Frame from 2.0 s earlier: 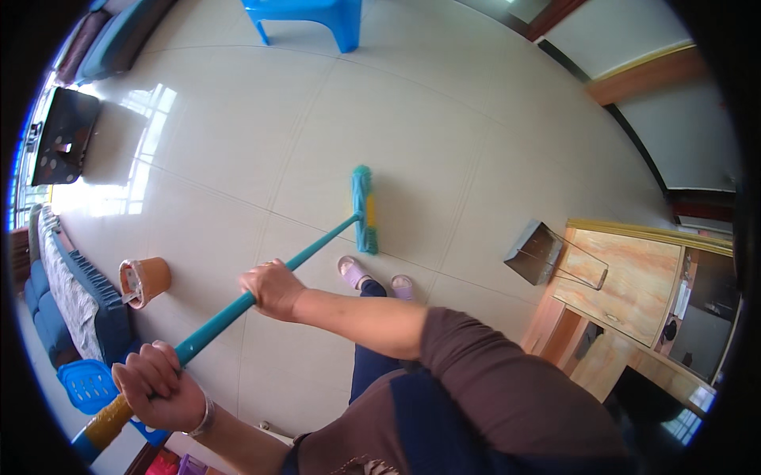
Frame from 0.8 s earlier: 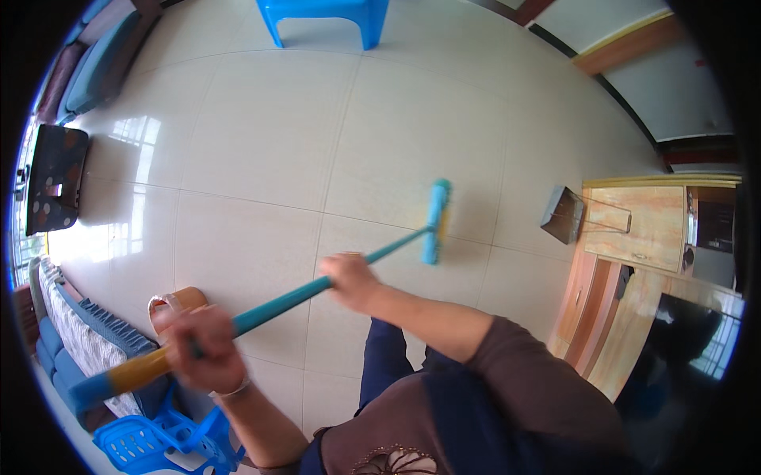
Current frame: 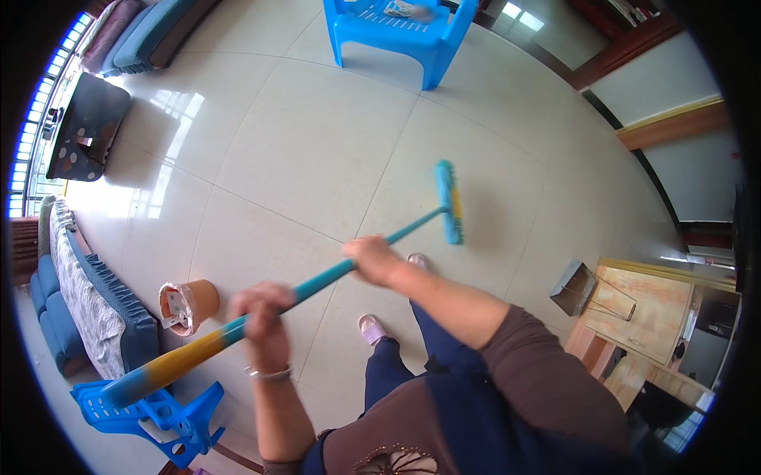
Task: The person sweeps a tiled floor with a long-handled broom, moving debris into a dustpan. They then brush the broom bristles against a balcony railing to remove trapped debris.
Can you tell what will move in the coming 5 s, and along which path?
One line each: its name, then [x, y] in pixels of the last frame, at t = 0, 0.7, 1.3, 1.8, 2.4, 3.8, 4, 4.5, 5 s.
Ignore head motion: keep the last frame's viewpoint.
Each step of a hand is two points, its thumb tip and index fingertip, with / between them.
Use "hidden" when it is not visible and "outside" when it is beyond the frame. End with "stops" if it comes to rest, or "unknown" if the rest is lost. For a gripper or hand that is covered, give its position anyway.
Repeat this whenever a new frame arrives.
teal long-handled broom with green and yellow bristles: [392, 237] [346, 160] [341, 135] [328, 143] [282, 98] [324, 91] [293, 121] [282, 119] [230, 140]
left hand: [264, 299]/[271, 307] [174, 200]/[197, 241] [214, 139]/[224, 159] [248, 128]/[254, 144] [150, 142]/[165, 158] [276, 114]/[284, 112] [200, 178]/[207, 183] [247, 122]/[253, 122] [140, 180]/[153, 182]
right hand: [354, 262]/[355, 261] [297, 216]/[301, 214] [311, 174]/[311, 174] [341, 167]/[345, 163] [270, 157]/[271, 154] [340, 100]/[341, 101] [279, 154]/[280, 155] [295, 128]/[296, 127] [207, 179]/[207, 177]

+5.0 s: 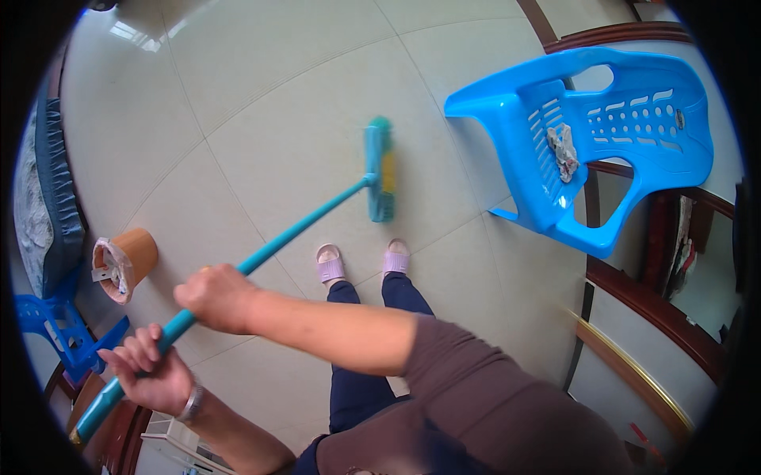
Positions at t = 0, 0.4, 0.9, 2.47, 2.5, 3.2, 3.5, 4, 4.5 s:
teal long-handled broom with green and yellow bristles: [257, 259] [365, 273] [320, 229] [339, 253] [345, 255] [283, 225] [288, 214] [342, 135] outside
left hand: [105, 345]/[137, 370] [268, 275]/[281, 289] [105, 358]/[140, 384] [205, 275]/[233, 286] [214, 269]/[239, 283] [155, 288]/[175, 299] [185, 259]/[203, 270] [211, 137]/[232, 161] outside
right hand: [203, 303]/[205, 300] [375, 265]/[375, 265] [279, 252]/[280, 254] [340, 244]/[347, 246] [342, 245]/[349, 247] [305, 218]/[305, 212] [311, 209]/[310, 205] [337, 145]/[341, 145] [354, 27]/[362, 27]

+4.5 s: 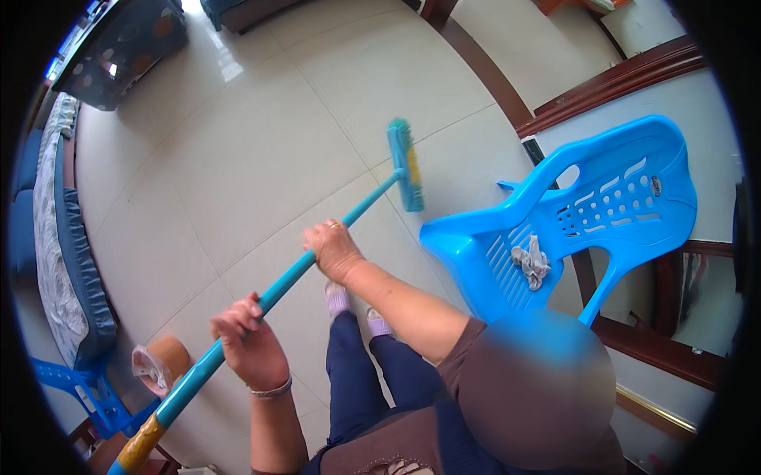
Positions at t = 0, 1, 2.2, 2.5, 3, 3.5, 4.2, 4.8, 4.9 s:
teal long-handled broom with green and yellow bristles: [306, 261] [325, 131] [398, 91] [472, 118] [505, 145] [445, 94] [412, 57] [332, 57] [332, 53]
left hand: [215, 321]/[242, 334] [180, 113]/[197, 142] [333, 55]/[339, 71] [442, 91]/[445, 98] [490, 106]/[489, 116] [412, 54]/[418, 60] [372, 18]/[379, 25] [262, 22]/[276, 30] [262, 20]/[275, 29]
right hand: [309, 245]/[315, 245] [282, 156]/[283, 156] [398, 110]/[395, 111] [474, 134]/[471, 135] [510, 170]/[505, 171] [439, 112]/[440, 111] [405, 82]/[403, 81] [335, 85]/[333, 87] [337, 81]/[335, 83]

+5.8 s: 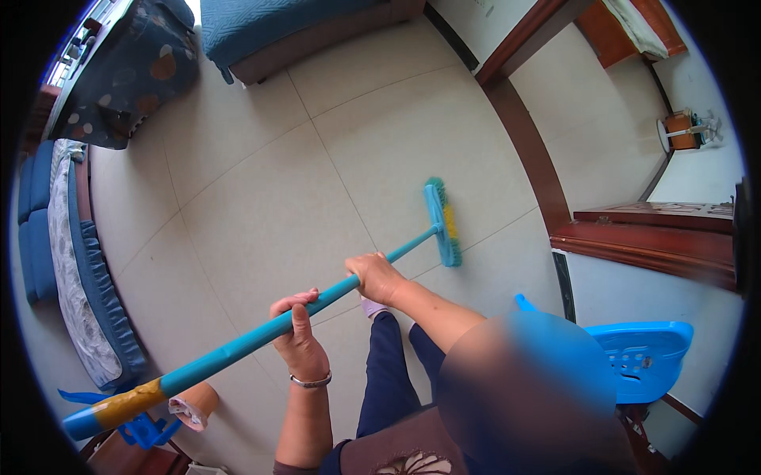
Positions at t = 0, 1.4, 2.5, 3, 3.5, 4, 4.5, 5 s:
teal long-handled broom with green and yellow bristles: [350, 283] [221, 284] [39, 222] [37, 218] [48, 198] [32, 173] hidden hidden
left hand: [303, 302]/[305, 294] [184, 308]/[192, 303] unknown
right hand: [355, 275]/[357, 272] [253, 309]/[247, 286] [57, 227]/[60, 213] [65, 171]/[68, 171] unknown

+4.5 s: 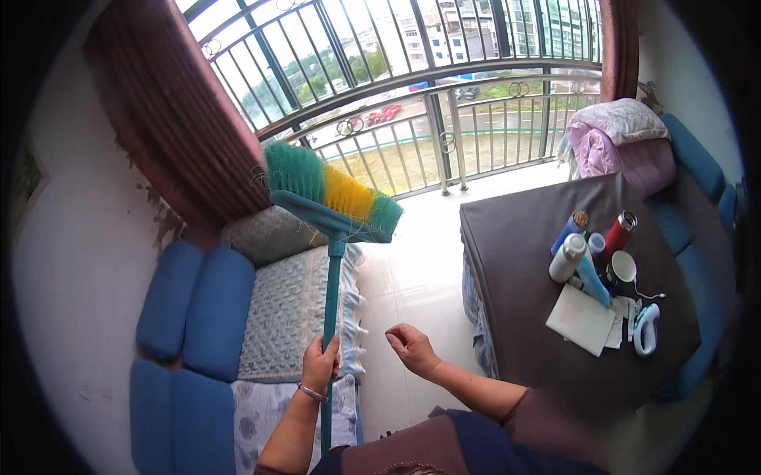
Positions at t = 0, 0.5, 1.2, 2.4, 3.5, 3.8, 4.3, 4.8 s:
teal long-handled broom with green and yellow bristles: [329, 327] [327, 188] [364, 111] [390, 72] [376, 71] [377, 75] stops
left hand: [338, 337]/[337, 345] [333, 195]/[331, 201] [368, 114]/[365, 118] [390, 81]/[389, 82] [384, 76]/[376, 76] [380, 77]/[374, 77] [381, 78]/[373, 77] [375, 85]/[368, 79]
right hand: [391, 335]/[392, 332] [362, 211]/[364, 211] [402, 122]/[403, 123] [397, 39]/[394, 43] [398, 82]/[400, 84] [372, 41]/[368, 43] [369, 42]/[365, 43] [381, 44]/[381, 50]

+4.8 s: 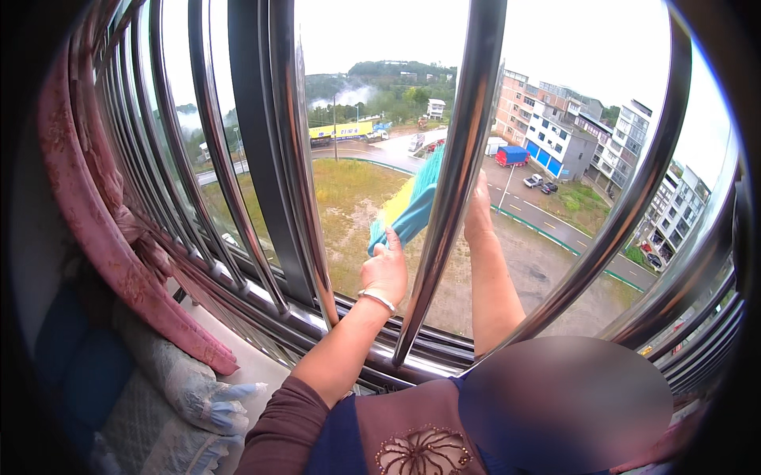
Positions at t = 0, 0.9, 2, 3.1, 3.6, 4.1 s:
teal long-handled broom with green and yellow bristles: [390, 240] [388, 247] [387, 211] [397, 250] [430, 249] [420, 259]
left hand: [390, 256]/[384, 233] [394, 253]/[380, 256] [405, 263]/[395, 244] [403, 259]/[392, 243] [412, 265]/[394, 243] [409, 267]/[394, 245]
right hand: [468, 169]/[464, 174] [442, 174]/[447, 146] [434, 211]/[434, 204] [456, 226]/[459, 228] [468, 217]/[470, 216] [453, 214]/[456, 223]

